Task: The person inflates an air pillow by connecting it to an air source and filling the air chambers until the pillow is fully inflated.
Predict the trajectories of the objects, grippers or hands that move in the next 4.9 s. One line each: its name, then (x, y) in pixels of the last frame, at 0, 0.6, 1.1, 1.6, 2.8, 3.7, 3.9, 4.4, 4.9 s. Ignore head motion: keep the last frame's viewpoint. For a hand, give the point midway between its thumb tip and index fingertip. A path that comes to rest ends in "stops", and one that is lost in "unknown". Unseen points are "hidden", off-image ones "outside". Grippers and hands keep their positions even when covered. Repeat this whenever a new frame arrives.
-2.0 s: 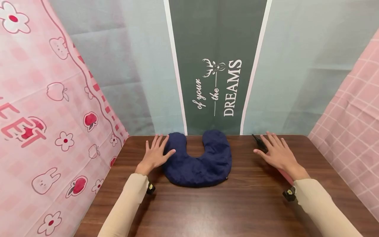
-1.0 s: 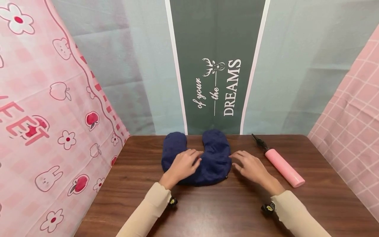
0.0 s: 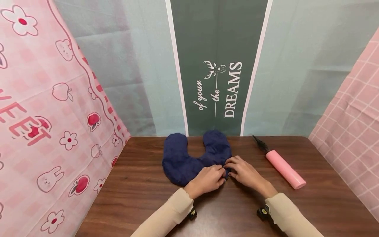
left hand: (229, 180) (227, 176) (230, 175) (226, 174) (221, 179) (220, 180) (219, 181) (213, 182) (213, 181)

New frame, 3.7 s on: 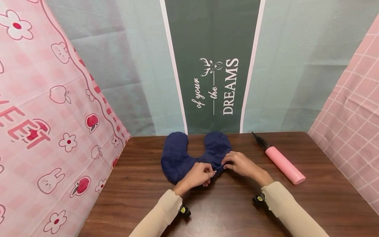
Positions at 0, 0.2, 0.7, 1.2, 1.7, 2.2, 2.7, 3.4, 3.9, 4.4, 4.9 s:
left hand: (219, 178) (218, 178) (212, 180) (212, 179) (211, 180) (208, 181) (203, 180) (200, 178) (199, 177) (197, 177) (195, 177)
right hand: (227, 168) (228, 167) (229, 167) (224, 170) (224, 170) (226, 169) (229, 168) (229, 168) (220, 171) stops

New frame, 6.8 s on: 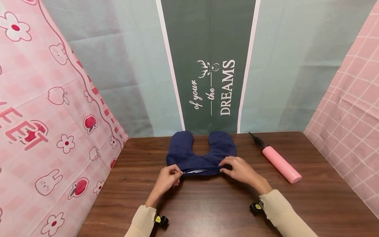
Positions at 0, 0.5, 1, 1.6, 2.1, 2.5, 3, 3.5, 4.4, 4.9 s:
left hand: (185, 177) (186, 178) (186, 177) (185, 176) (177, 175) (176, 174) (177, 174) (176, 171) (177, 158) (178, 159)
right hand: (223, 171) (208, 174) (206, 176) (208, 176) (213, 173) (214, 174) (215, 174) (217, 177) (242, 161) (240, 163)

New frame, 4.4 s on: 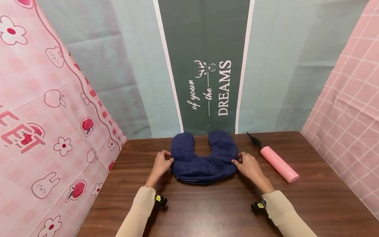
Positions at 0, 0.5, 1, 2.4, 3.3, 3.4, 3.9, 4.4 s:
left hand: (175, 159) (176, 160) (175, 167) (195, 162) (196, 170) (196, 170) (195, 171) (199, 166)
right hand: (240, 160) (239, 162) (237, 159) (235, 164) (229, 154) (227, 151) (220, 146) (223, 151)

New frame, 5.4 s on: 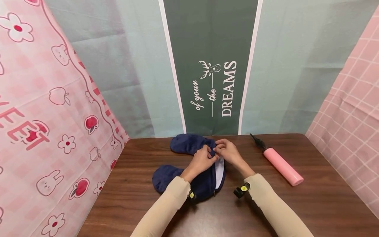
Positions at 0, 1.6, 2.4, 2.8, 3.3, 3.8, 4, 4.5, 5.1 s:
navy U-shaped inflatable neck pillow: (205, 174) (199, 166) (201, 171) (198, 163) (199, 164) (196, 163) (195, 163) stops
left hand: (219, 155) (196, 160) (214, 153) (229, 154) (224, 155) (219, 163) (215, 165) (218, 162) (218, 161)
right hand: (220, 147) (224, 160) (222, 162) unknown

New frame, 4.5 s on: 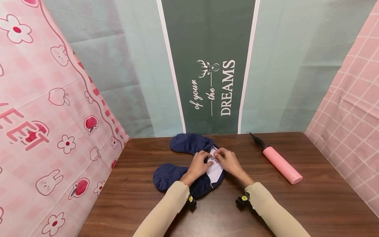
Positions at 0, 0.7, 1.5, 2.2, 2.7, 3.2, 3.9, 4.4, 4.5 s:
navy U-shaped inflatable neck pillow: (194, 161) (193, 161) (199, 172) stops
pink hand air pump with black nozzle: (277, 161) (277, 161) (277, 161) (276, 160) (275, 159) (275, 157) (263, 155) (252, 153) (251, 154)
left hand: (217, 161) (217, 160) (211, 157) stops
right hand: (220, 156) (220, 156) (247, 144) (271, 148) (271, 150) (271, 152) (258, 152) (247, 153) (246, 154)

